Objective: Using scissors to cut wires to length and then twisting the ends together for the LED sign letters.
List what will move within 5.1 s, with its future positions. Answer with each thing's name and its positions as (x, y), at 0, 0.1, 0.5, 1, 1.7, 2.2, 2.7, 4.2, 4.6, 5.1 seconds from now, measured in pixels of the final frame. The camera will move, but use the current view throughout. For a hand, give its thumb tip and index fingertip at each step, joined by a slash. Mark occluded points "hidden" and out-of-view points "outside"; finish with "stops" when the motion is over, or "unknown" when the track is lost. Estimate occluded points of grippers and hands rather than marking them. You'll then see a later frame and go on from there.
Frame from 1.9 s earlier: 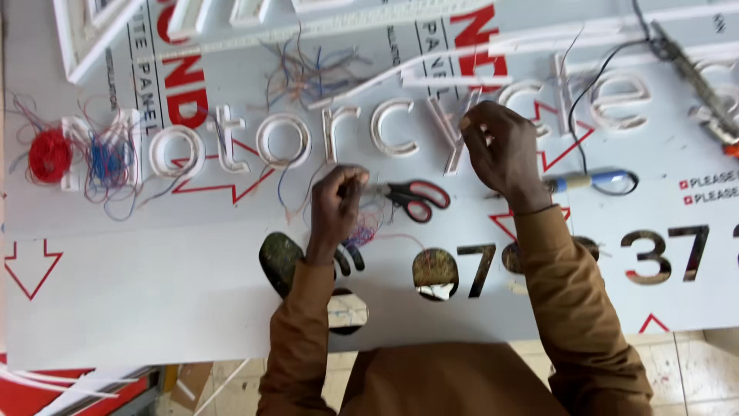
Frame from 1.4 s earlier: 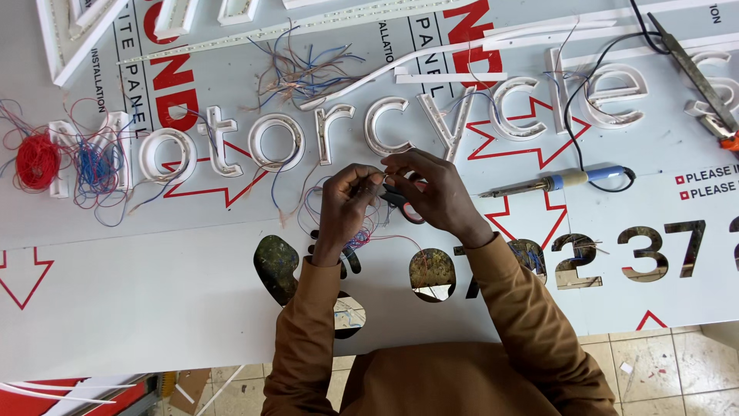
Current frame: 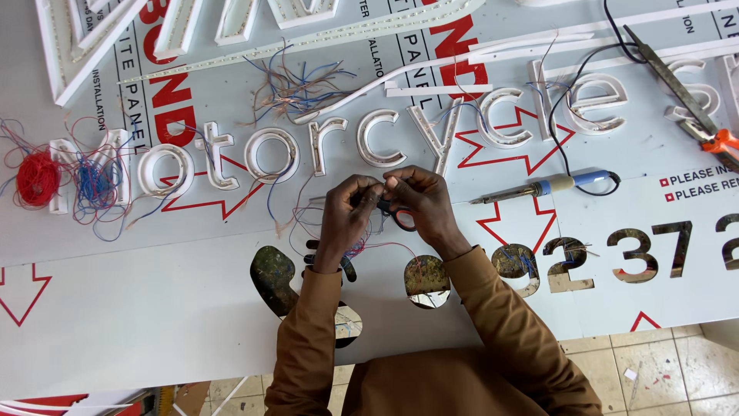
red and black handled scissors: (381, 205) (381, 205) (381, 205) (374, 197) (386, 183) (377, 183) (376, 194) (380, 198) (394, 201) (437, 193)
short thin reddish wire piece: (385, 185) (387, 186) (369, 183) (353, 174) (330, 170) (330, 167) (333, 159) (366, 173) (377, 174) (418, 168)
left hand: (377, 187)/(382, 189) (377, 188)/(382, 191) (367, 183)/(372, 185) (345, 178)/(349, 176) (325, 177)/(330, 178) (316, 179)/(320, 179) (323, 172)/(325, 174) (363, 174)/(365, 172) (371, 178)/(372, 182) (415, 172)/(416, 173)
right hand: (389, 180)/(385, 179) (391, 180)/(388, 182) (395, 181)/(401, 160) (418, 211)/(405, 202) (415, 212)/(416, 201) (383, 225)/(379, 216) (383, 234)/(377, 223) (388, 236)/(387, 229) (399, 239)/(403, 233) (430, 230)/(428, 234)

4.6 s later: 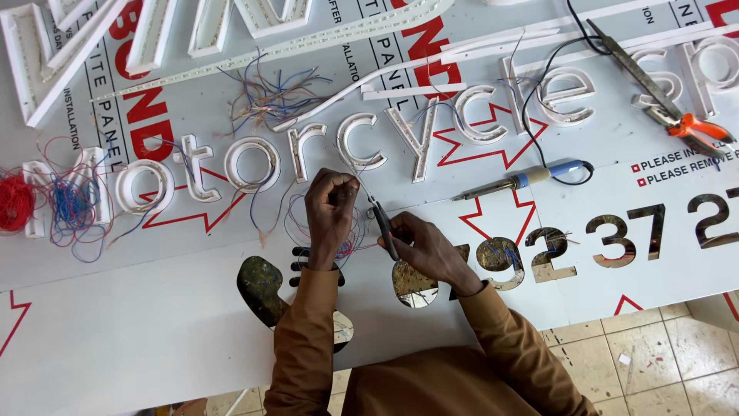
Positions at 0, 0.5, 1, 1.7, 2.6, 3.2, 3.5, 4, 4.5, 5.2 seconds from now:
red and black handled scissors: (373, 201) (407, 192) (417, 189) (408, 190) (396, 197) (414, 192) (418, 203) (397, 220) (393, 226) (391, 217)
short thin reddish wire piece: (358, 177) (399, 168) (411, 167) (397, 166) (385, 169) hidden hidden hidden (401, 152) (394, 158)
left hand: (353, 181)/(354, 185) (396, 173)/(397, 173) (406, 169)/(409, 166) (393, 169)/(397, 170) (381, 176)/(382, 181) (343, 181)/(338, 161) (346, 192)/(345, 177) (391, 160)/(393, 146) (392, 159)/(394, 157) (388, 163)/(392, 163)
right hand: (384, 240)/(388, 234) (415, 229)/(413, 233) (425, 223)/(421, 228) (417, 224)/(415, 227) (407, 232)/(407, 234) (422, 231)/(421, 225) (430, 239)/(434, 233) (422, 248)/(433, 234) (422, 252)/(427, 234) (414, 225)/(409, 214)

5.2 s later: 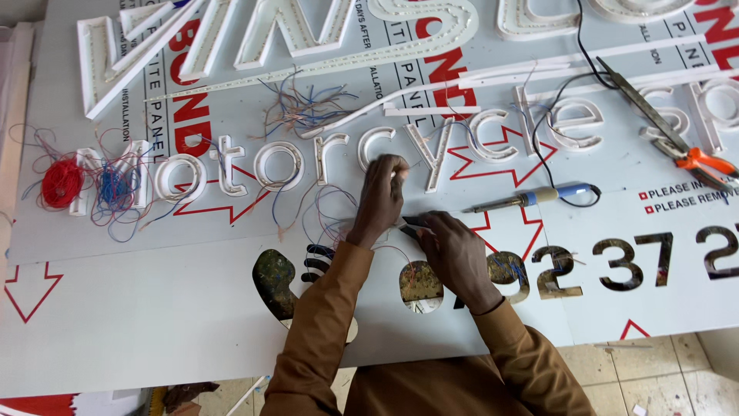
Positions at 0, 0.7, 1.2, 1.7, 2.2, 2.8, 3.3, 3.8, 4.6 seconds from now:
short thin reddish wire piece: (409, 168) (399, 177) (392, 184) (391, 170) (403, 182) (409, 186) (411, 188) (418, 190) (383, 180)
left hand: (403, 172)/(406, 172) (388, 206)/(391, 191) (393, 182)/(395, 180) (388, 185)/(390, 186) (401, 190)/(404, 190) (404, 192)/(409, 190) (406, 192)/(412, 190) (413, 190)/(419, 191) (386, 183)/(391, 189)
right hand: (423, 230)/(419, 220) (403, 207)/(401, 209) (395, 189)/(396, 192) (395, 168)/(393, 177) (407, 181)/(410, 187) (417, 185)/(418, 190) (416, 186)/(418, 191) (426, 189)/(423, 190) (417, 184)/(412, 187)

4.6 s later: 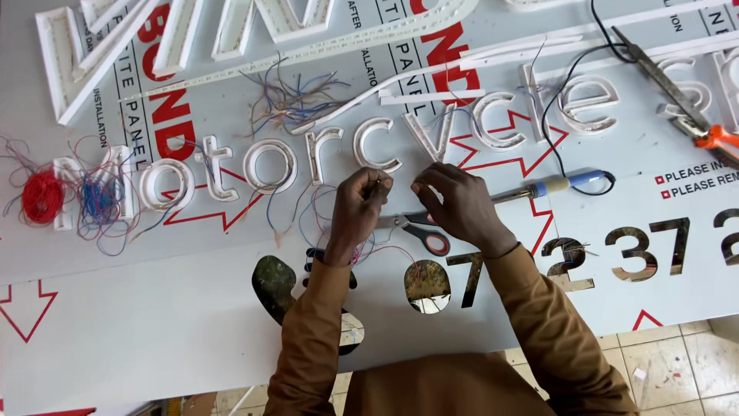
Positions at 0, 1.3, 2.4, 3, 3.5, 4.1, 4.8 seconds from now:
short thin reddish wire piece: (383, 178) hidden hidden hidden hidden hidden (338, 163)
short thin blue wire piece: hidden hidden hidden (327, 82) (330, 76) (338, 115) (443, 215)
left hand: (387, 182)/(392, 187) (419, 211)/(421, 209) (308, 176)/(315, 178) (288, 139)/(294, 140) (291, 141)/(298, 142) (323, 138)/(327, 135) (443, 212)/(448, 211)
right hand: (421, 184)/(415, 187) (500, 196)/(497, 193) (393, 153)/(388, 152) (349, 75)/(342, 63) (345, 75)/(339, 68) (347, 111)/(338, 114) (448, 218)/(446, 215)

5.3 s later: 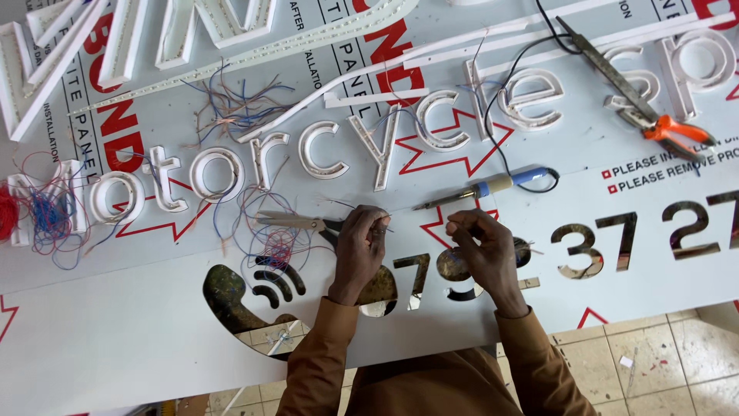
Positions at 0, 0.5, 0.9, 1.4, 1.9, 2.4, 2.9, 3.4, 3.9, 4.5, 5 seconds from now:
blue handled soldering iron: (482, 188) (482, 188) (482, 188) (482, 188) (482, 188) (482, 188) (482, 188) (482, 188) (482, 188) (491, 199) (486, 117)
left hand: (382, 217)/(387, 215) (395, 196)/(394, 198) (398, 179)/(395, 168) (280, 245)/(281, 234) (298, 252)/(298, 248) (244, 228)/(247, 228) (250, 209)/(250, 207) (291, 145)/(322, 151) (409, 107)/(424, 96) (336, 183)/(334, 186) (370, 184)/(366, 191)
right hand: (449, 227)/(450, 220) (504, 210)/(501, 207) (500, 230)/(497, 226) (402, 248)/(398, 244) (366, 259)/(361, 255) (325, 244)/(317, 235) (275, 209)/(266, 210) (460, 146)/(443, 143) (492, 181)/(494, 154) (519, 177)/(524, 176) (530, 88)/(622, 47)

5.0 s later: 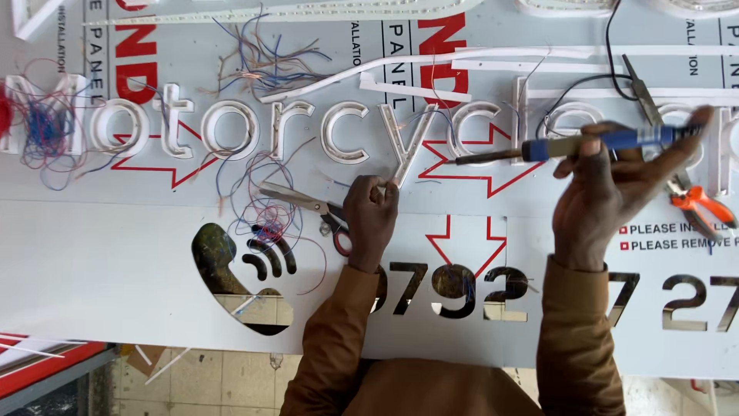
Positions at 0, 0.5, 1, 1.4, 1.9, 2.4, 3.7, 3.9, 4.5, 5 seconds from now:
blue handled soldering iron: (537, 149) (473, 75) (435, 89) (436, 113) (437, 115) (437, 117) (438, 117) (438, 115) (437, 119) (437, 122)
left hand: (392, 182)/(387, 188) (397, 186)/(395, 183) (403, 180)/(400, 186) stops
right hand: (596, 133)/(706, 117) (522, 29)/(527, 25) (456, 46)/(470, 43) (460, 82)/(484, 73) (460, 88)/(482, 80) (459, 91)/(484, 84) (461, 92)/(485, 83) (462, 90)/(489, 81) (461, 95)/(489, 85) (464, 96)/(488, 92)

